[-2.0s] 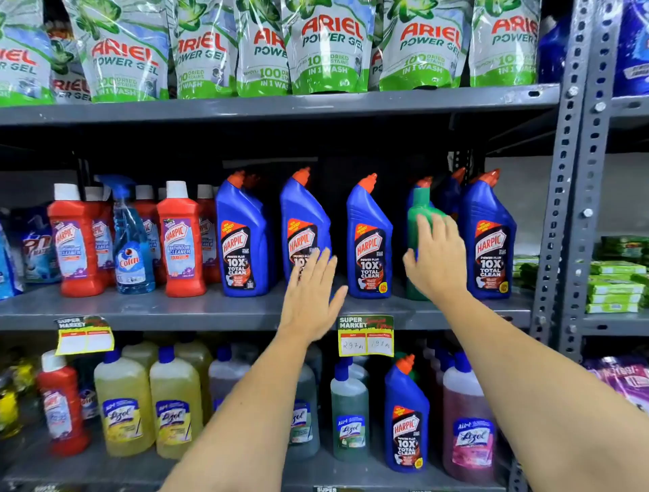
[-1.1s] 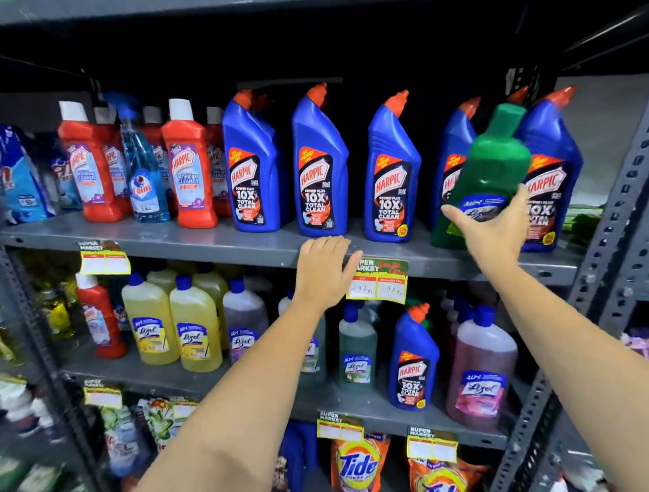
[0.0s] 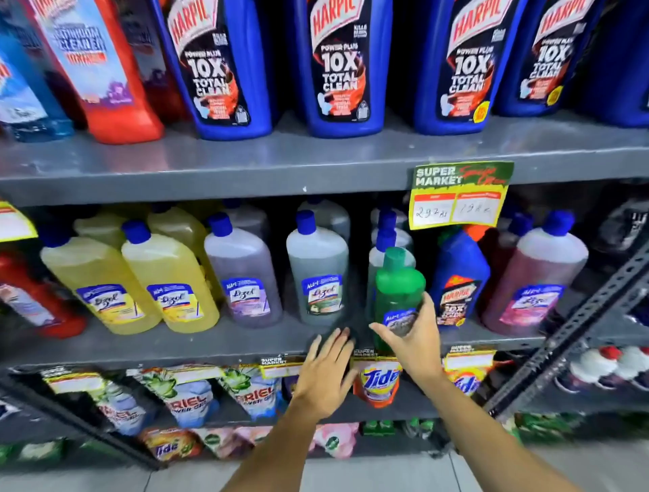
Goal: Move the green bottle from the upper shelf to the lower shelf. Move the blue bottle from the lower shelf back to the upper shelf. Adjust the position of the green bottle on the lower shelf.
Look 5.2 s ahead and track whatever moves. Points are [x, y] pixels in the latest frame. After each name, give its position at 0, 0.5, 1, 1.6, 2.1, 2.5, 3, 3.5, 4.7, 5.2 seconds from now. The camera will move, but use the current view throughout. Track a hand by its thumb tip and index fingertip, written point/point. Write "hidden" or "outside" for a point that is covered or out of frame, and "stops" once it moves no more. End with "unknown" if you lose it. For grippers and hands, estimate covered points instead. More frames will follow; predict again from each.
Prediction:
green Lizol bottle: [398, 297] [399, 304] [399, 304] [399, 304] [399, 304] [399, 304] [399, 304] [399, 304] [398, 298] [415, 295]
blue Harpic bottle with orange cap: [458, 279] [458, 279] [458, 276] outside outside outside outside outside [594, 20] [594, 20]
left hand: [355, 372]/[349, 355] [357, 363]/[351, 337] [357, 365]/[353, 333] [448, 183]/[456, 135] [428, 165]/[417, 148] [431, 163]/[418, 146] [430, 165]/[417, 147] [430, 166]/[417, 147] [372, 355]/[356, 327] [368, 358]/[349, 347]
right hand: [370, 325]/[411, 291] [454, 303]/[498, 291] [422, 298]/[480, 284] [548, 258]/outside [559, 48]/outside [530, 92]/outside [515, 92]/[636, 26] [518, 97]/[632, 32] [375, 321]/[428, 283] [383, 319]/[429, 291]

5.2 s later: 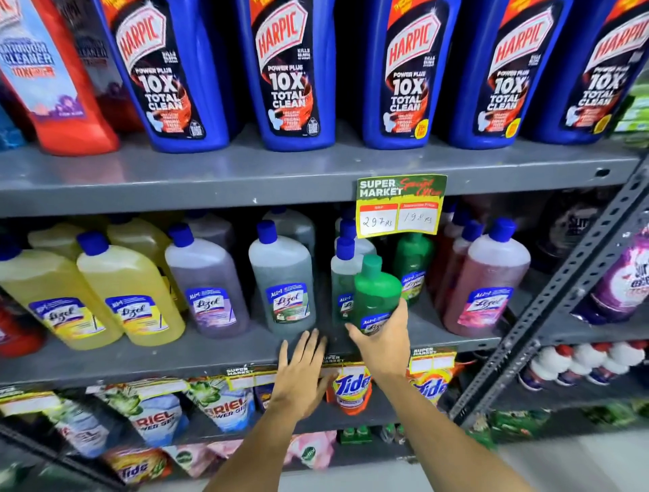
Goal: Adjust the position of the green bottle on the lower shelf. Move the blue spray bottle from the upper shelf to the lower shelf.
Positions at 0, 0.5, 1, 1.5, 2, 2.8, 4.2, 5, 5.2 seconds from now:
green Lizol bottle: [374, 300] [425, 291] [422, 288] [420, 285] [463, 291] hidden hidden hidden hidden
blue Colin spray bottle: [6, 124] [6, 124] [6, 124] [6, 124] [6, 124] [6, 124] outside outside [3, 321]
left hand: [333, 364]/[317, 354] [336, 369]/[323, 337] [336, 367]/[323, 335] [338, 369]/[322, 338] [258, 261]/[237, 213] outside outside [16, 403]/[39, 376] [1, 401]/[32, 365]
right hand: [346, 325]/[389, 297] [393, 314]/[437, 293] [388, 311]/[431, 291] [388, 313]/[433, 288] [330, 179]/[335, 125] outside outside [28, 366]/[38, 332] [41, 356]/[59, 324]

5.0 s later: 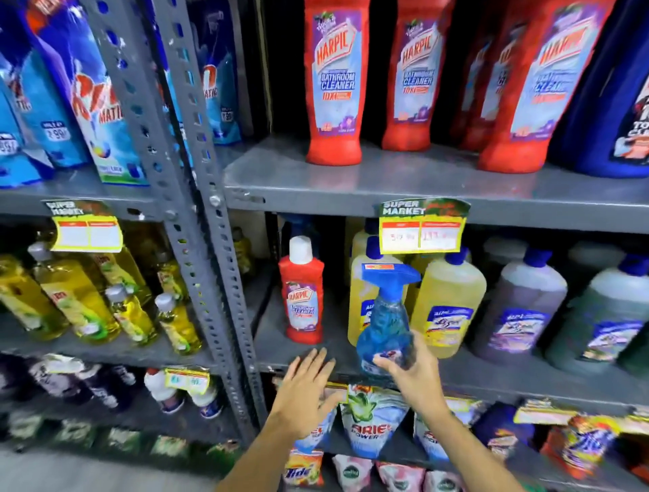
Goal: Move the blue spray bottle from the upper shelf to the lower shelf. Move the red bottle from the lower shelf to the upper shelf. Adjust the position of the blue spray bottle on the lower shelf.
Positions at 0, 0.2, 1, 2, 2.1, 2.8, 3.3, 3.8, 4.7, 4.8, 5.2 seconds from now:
red Harpic bottle with white cap: [302, 294] [302, 294] [302, 294] [318, 221] [376, 109] [429, 62] [429, 62] [426, 61] [424, 69] stops
left hand: [343, 391]/[331, 367] [337, 388]/[333, 356] [335, 386]/[331, 360] [331, 355]/[331, 320] [337, 322]/[337, 290] [366, 192]/[357, 181] [366, 189]/[358, 179] [366, 188]/[359, 177] [353, 207]/[348, 168] [331, 245]/[329, 208] [311, 386]/[302, 371]
right hand: [376, 360]/[391, 330] [374, 352]/[389, 323] [311, 309]/[331, 279] [308, 268]/[316, 235] [348, 194]/[364, 157] [422, 79]/[439, 69] [386, 144]/[442, 112] [391, 137]/[439, 105] [460, 83]/[504, 63] [536, 106]/[564, 86] [389, 335]/[410, 306]

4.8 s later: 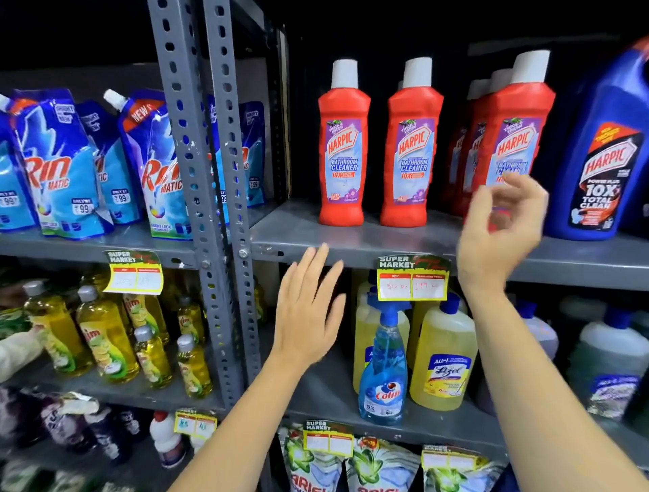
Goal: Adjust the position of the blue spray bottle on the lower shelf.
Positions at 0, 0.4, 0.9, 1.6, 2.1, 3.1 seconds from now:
blue Colin spray bottle: [384, 363] [384, 363] [362, 355] [307, 332] [296, 331] [295, 332]
left hand: [337, 291]/[335, 261] [316, 433]/[307, 418] [319, 445]/[310, 419] [317, 443]/[309, 414] [316, 448]/[308, 411] [314, 448]/[307, 412]
right hand: [487, 190]/[504, 178] [391, 381]/[411, 354] [365, 395]/[386, 358] [316, 372]/[330, 350] [302, 368]/[318, 342] [301, 369]/[316, 345]

